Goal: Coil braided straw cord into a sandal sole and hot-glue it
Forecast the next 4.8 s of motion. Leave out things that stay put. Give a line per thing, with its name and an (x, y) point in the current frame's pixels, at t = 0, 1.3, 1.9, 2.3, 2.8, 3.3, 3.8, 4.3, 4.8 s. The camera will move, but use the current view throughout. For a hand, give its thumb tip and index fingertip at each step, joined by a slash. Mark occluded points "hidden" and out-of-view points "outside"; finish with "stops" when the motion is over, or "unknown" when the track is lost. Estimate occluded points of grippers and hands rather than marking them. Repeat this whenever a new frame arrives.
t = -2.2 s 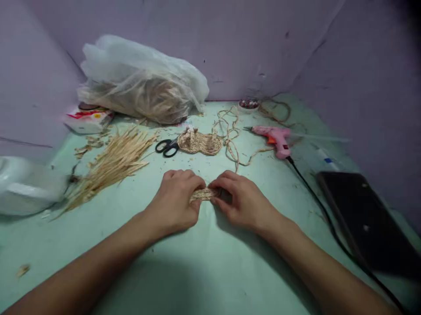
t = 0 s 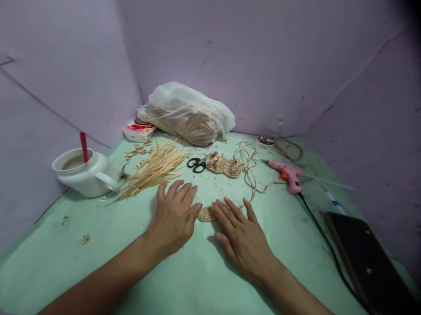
oval coiled straw sole: (205, 214) (220, 211) (224, 211) (222, 208) stops
pink hot glue gun: (288, 172) (288, 172) (288, 172) (288, 172) (288, 172) (288, 172) (288, 172) (290, 171) (293, 190)
braided straw cord: (250, 178) (250, 178) (250, 178) (250, 178) (254, 176) (259, 182) stops
left hand: (196, 203)/(199, 191) (192, 199)/(193, 190) (215, 212)/(222, 208) (213, 210)/(220, 204) (214, 212)/(222, 204) (211, 208)/(221, 203) stops
right hand: (215, 233)/(212, 206) (263, 198)/(264, 179) (246, 221)/(239, 192) (255, 213)/(244, 197) (233, 217)/(230, 196) (241, 223)/(235, 201) (293, 190)/(288, 184) (283, 178)/(289, 179) (285, 212)/(279, 201)

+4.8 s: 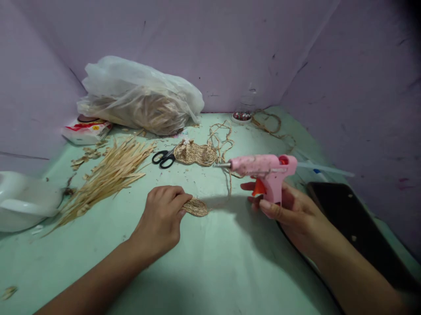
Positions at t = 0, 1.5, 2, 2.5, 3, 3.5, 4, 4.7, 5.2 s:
pink hot glue gun: (266, 171) (254, 207) (254, 206) (254, 206) (254, 204) (254, 202) (254, 200) (242, 170) (214, 168)
left hand: (181, 208)/(193, 200) (181, 208)/(193, 199) (180, 208)/(193, 199) (181, 208)/(193, 199) (180, 209)/(192, 200) (180, 208)/(193, 200) (181, 208)/(194, 201) (168, 209)/(168, 199) (187, 194)/(181, 180)
right hand: (260, 200)/(254, 186) (257, 222)/(252, 218) (256, 221)/(258, 224) (257, 222)/(257, 224) (256, 221)/(251, 215) (255, 219)/(251, 210) (255, 215)/(250, 211) (241, 185)/(235, 188) (200, 190)/(206, 187)

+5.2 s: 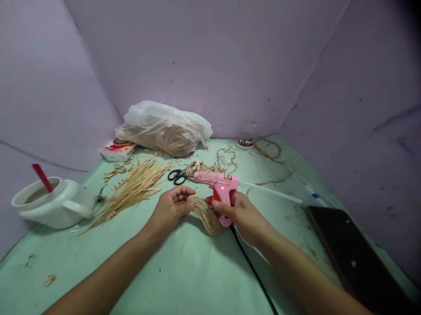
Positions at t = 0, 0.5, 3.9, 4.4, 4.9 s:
oval coiled straw sole: (205, 214) (213, 209) (195, 195) stops
pink hot glue gun: (220, 186) (234, 179) (255, 220) (253, 223) (255, 220)
left hand: (199, 206)/(194, 195) (215, 209)/(211, 210) (200, 199)/(193, 204) stops
right hand: (210, 203)/(214, 201) (215, 198)/(219, 192) (249, 235)/(248, 243) (248, 238)/(246, 244) (251, 233)/(249, 244)

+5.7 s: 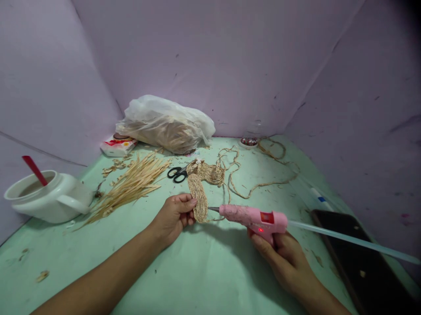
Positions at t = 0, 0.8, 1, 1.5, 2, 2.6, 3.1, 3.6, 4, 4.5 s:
oval coiled straw sole: (199, 198) (201, 201) (201, 202) (202, 203) (202, 204) (204, 207) (205, 210) (206, 210) (207, 212) (206, 215)
pink hot glue gun: (259, 220) (260, 219) (260, 219) (261, 218) (262, 218) (265, 216) (267, 215) (269, 214) (272, 214) (277, 213)
left hand: (201, 201)/(198, 206) (204, 203)/(199, 210) (204, 204)/(199, 210) (205, 205)/(199, 211) (206, 206)/(201, 213) (208, 209)/(204, 215) (208, 212)/(203, 218) (209, 212)/(203, 219) (210, 215)/(206, 221) (209, 218)/(205, 224)
right hand: (253, 235)/(252, 247) (253, 233)/(257, 248) (254, 234)/(258, 248) (255, 232)/(257, 246) (255, 232)/(259, 247) (257, 232)/(260, 245) (258, 230)/(261, 242) (258, 229)/(264, 243) (259, 228)/(263, 240) (262, 227)/(262, 237)

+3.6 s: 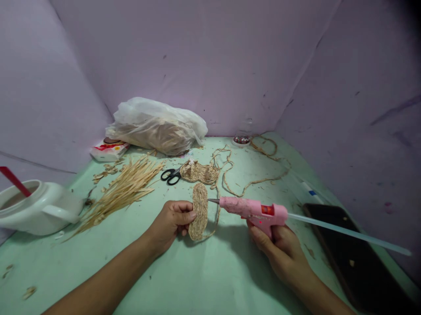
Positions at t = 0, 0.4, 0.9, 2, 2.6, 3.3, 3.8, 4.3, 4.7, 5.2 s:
oval coiled straw sole: (199, 212) (200, 214) (199, 216) (200, 219) (201, 220) (202, 223) (197, 207) stops
pink hot glue gun: (258, 213) (260, 212) (263, 212) (264, 211) (264, 211) (262, 208) (259, 174) (256, 177) stops
braided straw cord: (224, 181) (224, 181) (224, 181) (224, 181) (224, 181) (224, 181) (224, 181) (224, 181) (219, 194) (222, 188)
left hand: (201, 213)/(197, 220) (203, 217)/(200, 222) (202, 220)/(198, 225) (204, 221)/(199, 228) (205, 223)/(198, 229) (204, 224)/(198, 230) (200, 210)/(194, 217) (198, 208)/(194, 214) stops
right hand: (251, 228)/(258, 241) (252, 226)/(256, 238) (254, 225)/(255, 235) (256, 225)/(259, 237) (257, 224)/(257, 235) (255, 221)/(253, 227) (252, 175)/(251, 182) unknown

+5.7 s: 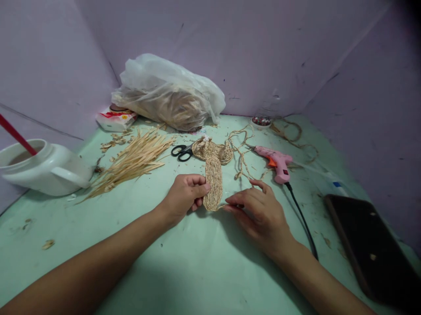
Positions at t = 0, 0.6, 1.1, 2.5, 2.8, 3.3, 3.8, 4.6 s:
oval coiled straw sole: (213, 184) (215, 187) (218, 190) (216, 206) stops
left hand: (215, 187)/(209, 193) (218, 189)/(212, 195) (219, 193)/(214, 199) (216, 207)/(210, 202) (212, 219)/(213, 207) (214, 221)/(212, 208) (212, 208)/(207, 206) (211, 208)/(208, 208)
right hand: (228, 204)/(227, 205) (229, 204)/(229, 203) (232, 201)/(232, 199) (225, 213)/(225, 216) (225, 214)/(225, 215) (229, 213)/(229, 217) (227, 215)/(230, 219) (226, 210)/(228, 215)

